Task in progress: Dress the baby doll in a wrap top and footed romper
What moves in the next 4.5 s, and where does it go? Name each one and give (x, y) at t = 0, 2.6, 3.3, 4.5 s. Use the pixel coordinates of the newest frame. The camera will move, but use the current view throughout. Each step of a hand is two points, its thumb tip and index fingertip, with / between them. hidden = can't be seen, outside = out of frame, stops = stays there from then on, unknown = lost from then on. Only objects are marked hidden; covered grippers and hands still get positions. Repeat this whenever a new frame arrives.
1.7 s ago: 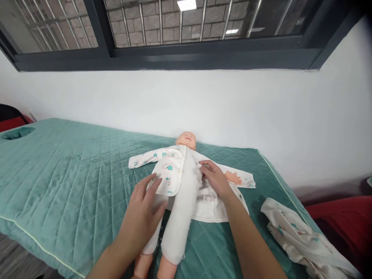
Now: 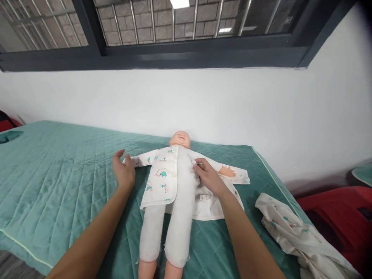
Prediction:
white printed wrap top: (164, 174) (194, 173) (167, 178) (172, 175)
left hand: (127, 155)/(124, 150) (194, 159)/(192, 160) (176, 145)/(177, 148) (146, 204)/(152, 195)
right hand: (194, 165)/(193, 163) (196, 160)/(194, 147) (179, 168)/(174, 167) (193, 204)/(194, 193)

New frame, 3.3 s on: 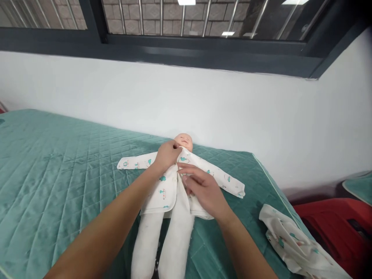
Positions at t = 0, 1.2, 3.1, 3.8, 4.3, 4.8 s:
baby doll: (173, 190) (173, 190) (182, 188) (181, 189) (177, 205) (177, 205)
white printed wrap top: (169, 184) (175, 180) (184, 175) stops
left hand: (180, 149)/(180, 152) (144, 213)/(152, 203) (144, 149)/(153, 149) unknown
right hand: (185, 176)/(179, 174) (197, 217)/(198, 203) unknown

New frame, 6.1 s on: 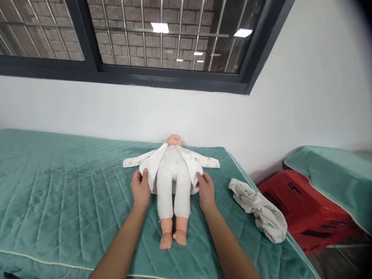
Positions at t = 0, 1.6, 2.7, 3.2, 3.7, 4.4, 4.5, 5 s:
white printed wrap top: (157, 164) (148, 165) stops
white printed baby pants: (260, 208) (186, 187) (156, 187) (177, 201) (174, 213) (176, 219) (174, 216) (174, 217)
left hand: (145, 170)/(147, 174) (155, 178)/(154, 181) (145, 158)/(141, 151) (158, 215)/(171, 189) (162, 249)/(179, 205) (175, 235)/(185, 210) (173, 231)/(181, 203) (181, 224)/(187, 209)
right hand: (197, 173)/(196, 176) (193, 186)/(196, 185) (151, 165)/(159, 147) (174, 141)/(180, 156) (172, 170)/(165, 177) (182, 178)/(165, 182) (184, 180)/(167, 183) (179, 201)/(171, 194)

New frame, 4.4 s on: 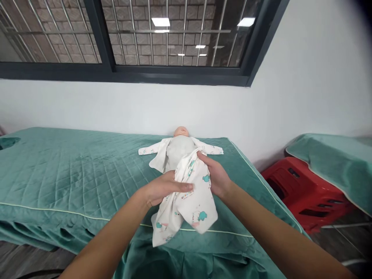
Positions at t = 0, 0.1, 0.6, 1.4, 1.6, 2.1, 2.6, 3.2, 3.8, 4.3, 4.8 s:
baby doll: (178, 151) (178, 151) (178, 151) (183, 158) (184, 158) (185, 158) (185, 154) (187, 148) stops
white printed baby pants: (187, 196) (185, 194) (187, 195) (186, 211) (188, 211) (189, 208) (186, 192) (186, 179) (183, 179) stops
left hand: (193, 183)/(197, 174) (191, 181)/(194, 170) (196, 181)/(198, 176) (199, 195)/(195, 193) (200, 199)/(196, 196) (209, 189)/(207, 187) (199, 170)/(198, 168) (189, 158)/(188, 156) (179, 163)/(177, 156) (180, 163)/(178, 159) (178, 161)/(178, 162)
right hand: (194, 152)/(181, 156) (196, 152)/(182, 157) (193, 167)/(186, 165) (196, 201)/(193, 197) (199, 200)/(196, 194) (200, 199)/(198, 187) (206, 180)/(204, 179) (201, 167)/(201, 165) (180, 166)/(178, 163) (185, 158)/(184, 159) (184, 160)/(183, 157)

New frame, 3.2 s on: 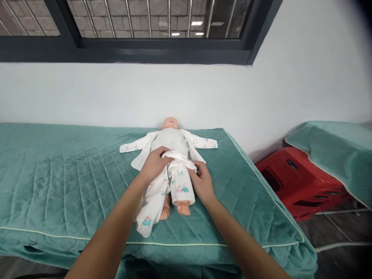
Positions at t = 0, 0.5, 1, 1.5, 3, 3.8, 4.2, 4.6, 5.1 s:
white printed baby pants: (170, 182) (165, 183) (167, 180) (165, 182) (164, 180) (165, 179) (165, 185) (172, 204) (167, 207)
left hand: (173, 156)/(174, 154) (161, 163)/(160, 154) (161, 164)/(161, 158) (161, 161)/(162, 161) (159, 165)/(163, 159) (158, 157)/(163, 160) (158, 169)/(165, 167) (159, 204)/(164, 193) (151, 215)/(152, 213)
right hand: (189, 166)/(190, 164) (160, 169)/(161, 164) (168, 158)/(169, 158) (167, 160)/(167, 155) (161, 158)/(163, 159) (162, 160)/(158, 159) (160, 169)/(162, 168) (167, 185)/(166, 183) (166, 190)/(166, 185)

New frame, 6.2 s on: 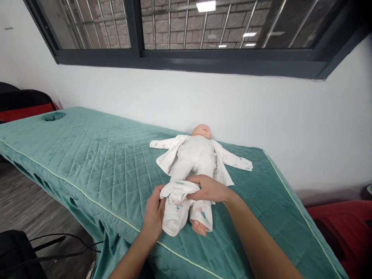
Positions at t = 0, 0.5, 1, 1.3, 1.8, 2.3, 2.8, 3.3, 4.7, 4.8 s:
white printed baby pants: (184, 203) (186, 193) (190, 193) (190, 197) (190, 203) (192, 190) (194, 183) (191, 185) stops
left hand: (170, 192)/(171, 189) (175, 177)/(176, 173) (172, 179)/(177, 175) (177, 164)/(179, 174) (192, 199)/(193, 195) (192, 159)/(190, 165) (183, 151)/(181, 156) (181, 154)/(179, 157) (184, 148)/(178, 150) (182, 149)/(177, 150)
right hand: (188, 196)/(187, 192) (188, 185)/(183, 178) (206, 166)/(205, 171) (194, 174)/(199, 182) (195, 202)/(193, 194) (206, 175)/(202, 176) (222, 162)/(219, 158) (217, 163)/(215, 162) (216, 160)/(219, 165) (216, 162)/(219, 166)

